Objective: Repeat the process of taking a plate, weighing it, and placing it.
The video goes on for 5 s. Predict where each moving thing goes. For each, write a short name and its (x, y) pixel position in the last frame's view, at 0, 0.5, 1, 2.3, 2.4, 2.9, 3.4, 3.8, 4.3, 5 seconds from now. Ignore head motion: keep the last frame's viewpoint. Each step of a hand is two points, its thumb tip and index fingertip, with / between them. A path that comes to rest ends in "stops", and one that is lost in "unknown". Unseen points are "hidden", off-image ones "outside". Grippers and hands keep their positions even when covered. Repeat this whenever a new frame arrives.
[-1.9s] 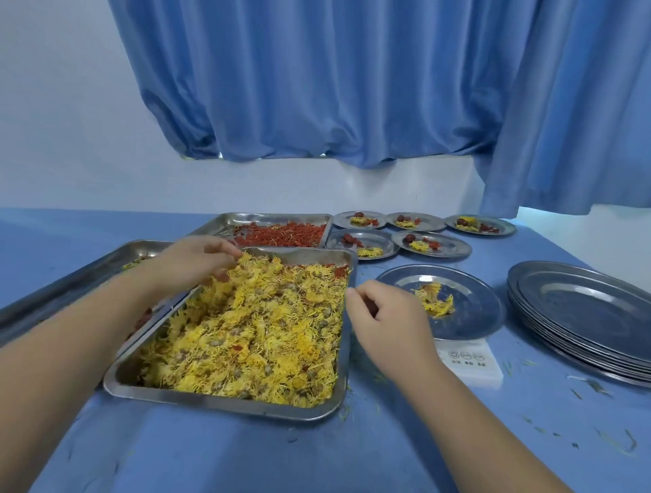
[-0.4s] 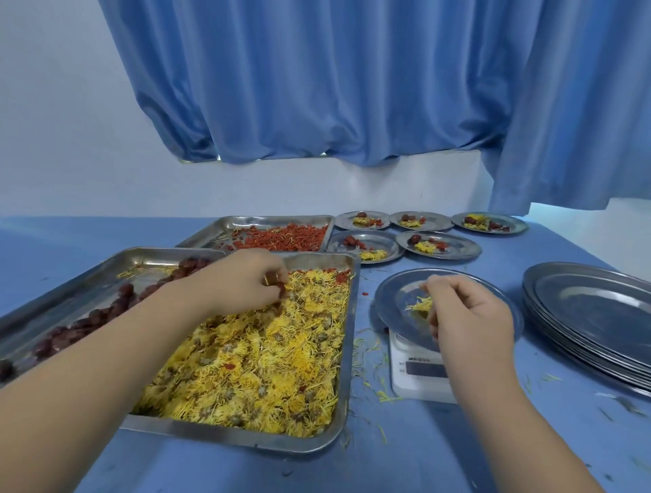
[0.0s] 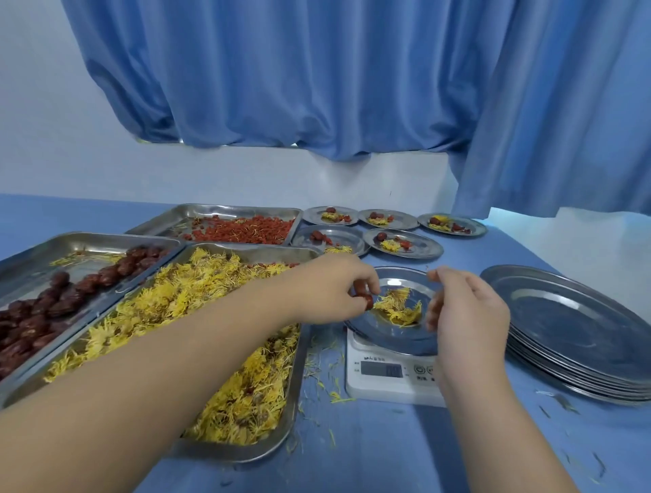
pinch of goji berries: hidden hidden hidden hidden hidden (305, 226) (411, 276) (405, 259) (403, 288) (403, 288)
left hand: (371, 302)/(382, 294) (321, 277)/(334, 276) (243, 229)/(250, 231) (264, 232)/(269, 229) (267, 231)/(270, 229) (307, 222)/(309, 221) (418, 269)/(423, 272) (413, 266)/(420, 259) (395, 264)/(412, 260) (401, 238)/(410, 233)
right hand: (439, 270)/(423, 278) (426, 230)/(422, 240) (358, 217)/(356, 235) (386, 209)/(385, 224) (387, 208)/(386, 224) (400, 202)/(400, 219) (441, 190)/(436, 206) (445, 196)/(444, 211) (458, 208)/(463, 230) (484, 323)/(476, 324)

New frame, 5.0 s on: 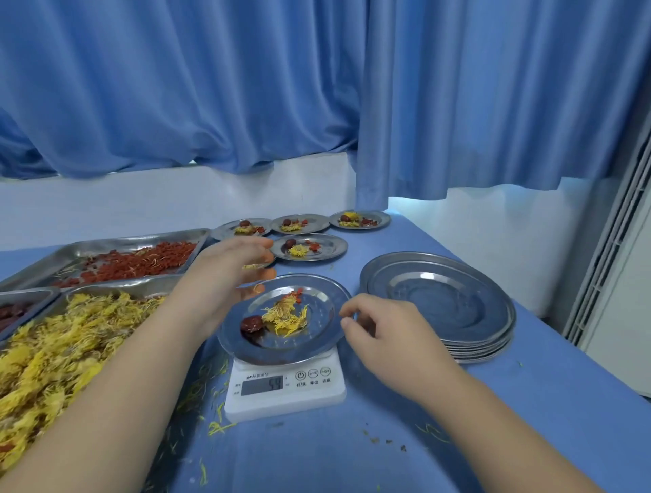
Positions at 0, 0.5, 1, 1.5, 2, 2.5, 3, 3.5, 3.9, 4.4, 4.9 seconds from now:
round steel plate: (287, 318) (287, 318) (291, 299) (341, 203) (385, 217) (389, 238) (385, 242) stops
dried red date: (252, 324) (252, 324) (257, 305) (342, 211) (387, 224) (390, 241) (381, 250) stops
pinch of goji berries: (295, 295) (295, 295) (297, 276) hidden hidden hidden hidden hidden hidden hidden hidden
round steel plate: (437, 297) (437, 297) (437, 297) (437, 297) (437, 297) (437, 297) (437, 297) (437, 297) (437, 297) (437, 297) (396, 287)
left hand: (265, 250)/(275, 243) (205, 271)/(213, 268) (197, 273)/(204, 270) (205, 275)/(216, 269) (211, 266)/(239, 254) (199, 266)/(227, 250) (207, 265)/(234, 247) (209, 262)/(242, 246) (253, 271)/(283, 264) (250, 278)/(280, 276) (228, 275)/(255, 271)
right hand: (345, 319)/(341, 321) (332, 334)/(332, 328) (343, 318)/(347, 307) (379, 217)/(372, 210) (425, 227)/(421, 224) (427, 243)/(424, 240) (417, 236)/(416, 234) (405, 220)/(403, 222) (390, 246)/(383, 265) (392, 319)/(394, 319) (399, 302)/(396, 308)

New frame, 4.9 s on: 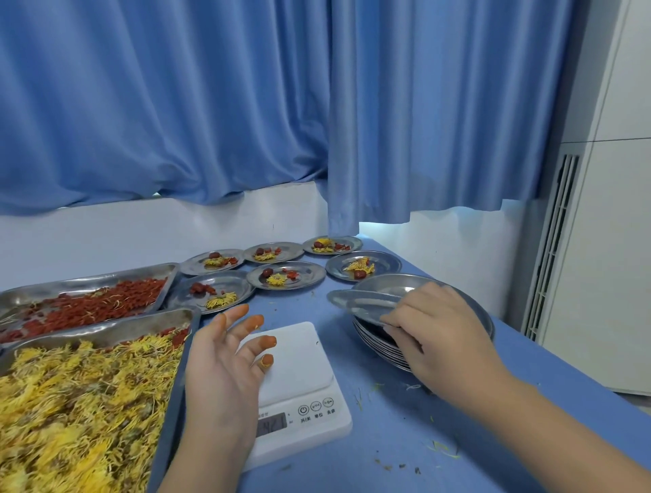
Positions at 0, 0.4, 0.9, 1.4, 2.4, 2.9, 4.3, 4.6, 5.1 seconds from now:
round steel plate: (387, 308) (298, 366) (287, 363) (277, 345) stops
left hand: (225, 310)/(252, 304) (146, 321)/(167, 308) (163, 316)/(184, 305) (171, 315)/(191, 304) (200, 312)/(210, 304) (205, 315)/(215, 311) (46, 392)/(67, 370) (25, 419)/(62, 386) (11, 369)/(43, 356)
right hand: (395, 323)/(393, 329) (345, 378)/(344, 390) (315, 408)/(326, 388) (323, 392)/(321, 386) (328, 446)/(327, 406) (320, 462)/(336, 415) (245, 441)/(284, 446) (250, 434)/(294, 438) (252, 432)/(297, 438)

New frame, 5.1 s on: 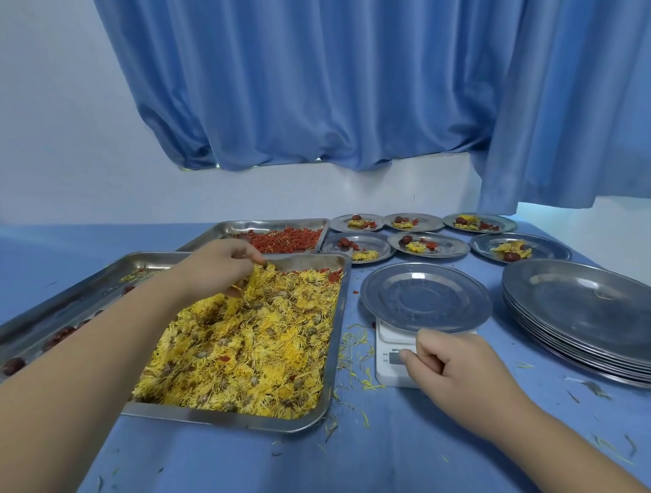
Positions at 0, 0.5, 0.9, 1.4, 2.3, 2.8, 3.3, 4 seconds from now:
dried yellow chrysanthemum: hidden hidden hidden (244, 301) (428, 286) (417, 297) stops
left hand: (250, 265)/(265, 262) (245, 299)/(246, 306) (230, 300)/(225, 309) (250, 280)/(244, 290) (424, 269)/(433, 269) (396, 249)/(386, 262) (299, 243)/(301, 258) (135, 260)/(138, 278)
right hand: (403, 356)/(448, 371) (401, 357)/(445, 370) (403, 357)/(449, 370) (409, 353)/(448, 366) (449, 312)/(493, 332) (437, 323)/(484, 344) (410, 347)/(451, 363) (327, 345)/(362, 364)

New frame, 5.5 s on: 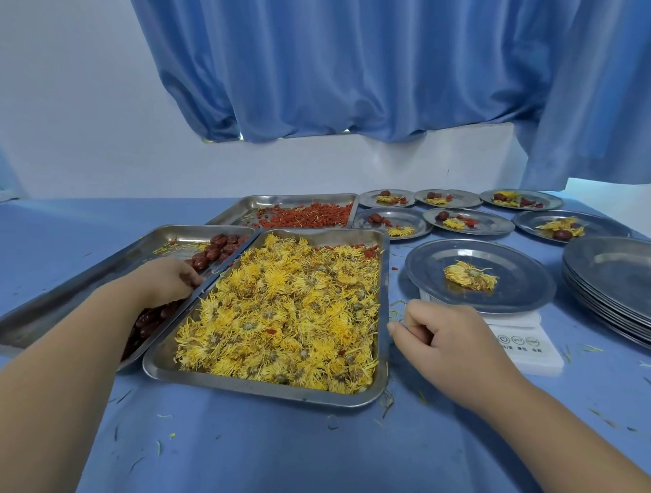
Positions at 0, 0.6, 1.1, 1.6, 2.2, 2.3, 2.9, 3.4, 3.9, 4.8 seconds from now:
dried red date: hidden (314, 236) (445, 267) (451, 282) stops
left hand: (189, 288)/(201, 285) (322, 232)/(330, 224) (449, 261)/(463, 252) (400, 245)/(414, 247) (301, 206)/(309, 207) (298, 206)/(305, 207) (331, 224)/(338, 222) (319, 228)/(333, 234) (316, 222)/(327, 226) (351, 205)/(355, 200)
right hand: (389, 325)/(434, 344) (441, 280)/(482, 306) (524, 253)/(548, 288) (476, 272)/(516, 302) (420, 207)/(448, 222) (423, 207)/(450, 220) (445, 213)/(466, 225) (444, 208)/(465, 220) (445, 202)/(466, 214) (466, 181)/(481, 195)

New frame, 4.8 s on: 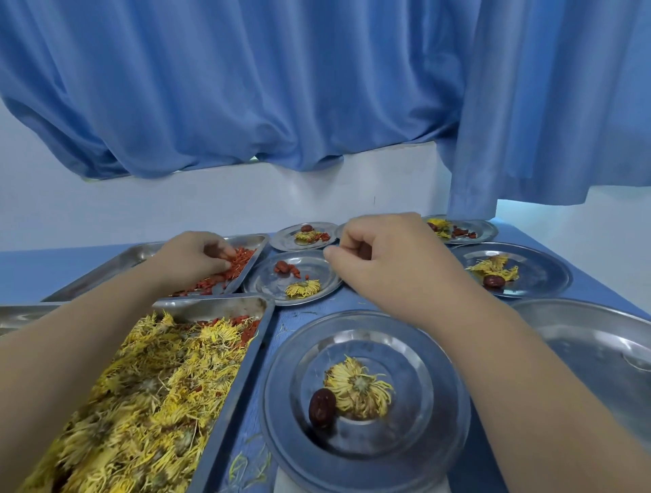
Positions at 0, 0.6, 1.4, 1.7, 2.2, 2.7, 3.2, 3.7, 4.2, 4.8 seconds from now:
pinch of goji berries: (226, 258) (353, 327) (362, 342) (357, 347) stops
left hand: (226, 264)/(232, 257) (373, 324)/(386, 306) (361, 324)/(380, 298) (348, 312)/(368, 295) (239, 237)/(240, 231) (206, 263)/(198, 274) (195, 258)/(205, 255) (201, 282)/(221, 278) (194, 343)/(214, 331) (179, 346)/(202, 336)
right hand: (330, 247)/(356, 266) (359, 208)/(382, 233) (357, 210)/(382, 236) (354, 213)/(379, 238) (344, 231)/(369, 254) (331, 261)/(361, 277) (333, 262)/(363, 280) (315, 263)/(341, 284) (423, 409)/(439, 430) (449, 429)/(458, 425)

